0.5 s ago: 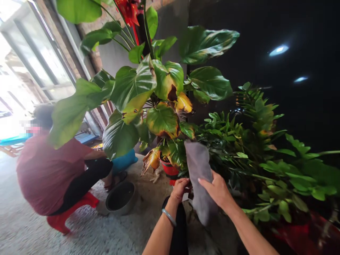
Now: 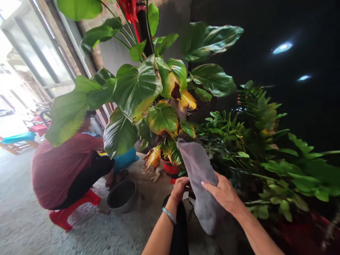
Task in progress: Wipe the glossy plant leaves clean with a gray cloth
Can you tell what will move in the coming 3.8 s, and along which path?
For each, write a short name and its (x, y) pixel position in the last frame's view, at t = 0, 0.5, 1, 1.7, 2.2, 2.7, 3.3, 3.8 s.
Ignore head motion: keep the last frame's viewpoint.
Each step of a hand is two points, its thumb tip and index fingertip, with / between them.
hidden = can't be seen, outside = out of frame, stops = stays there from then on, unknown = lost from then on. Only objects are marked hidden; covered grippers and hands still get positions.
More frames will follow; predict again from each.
gray cloth: (202, 183) (223, 175) (245, 172) (230, 192) (238, 178) (220, 212) (207, 210) (197, 210)
left hand: (192, 179)/(191, 184) (195, 179)/(191, 184) (197, 179)/(193, 184) (196, 180)/(192, 185) (195, 187)/(194, 188) (221, 250)/(213, 208) (199, 231)/(198, 208) (192, 227)/(188, 200)
right hand: (204, 184)/(201, 177) (225, 179)/(225, 177) (244, 175)/(247, 174) (237, 186)/(234, 188) (245, 178)/(241, 177) (221, 219)/(219, 211) (206, 214)/(202, 207) (237, 181)/(243, 177)

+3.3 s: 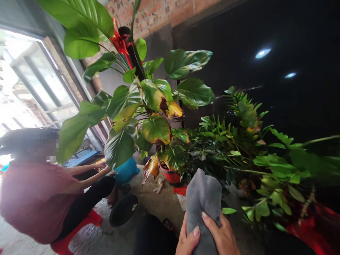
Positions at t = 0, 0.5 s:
gray cloth: (203, 209) (193, 210)
left hand: (196, 229)/(196, 209) (189, 225)/(186, 202)
right hand: (202, 212)/(200, 207) (229, 178)/(236, 175)

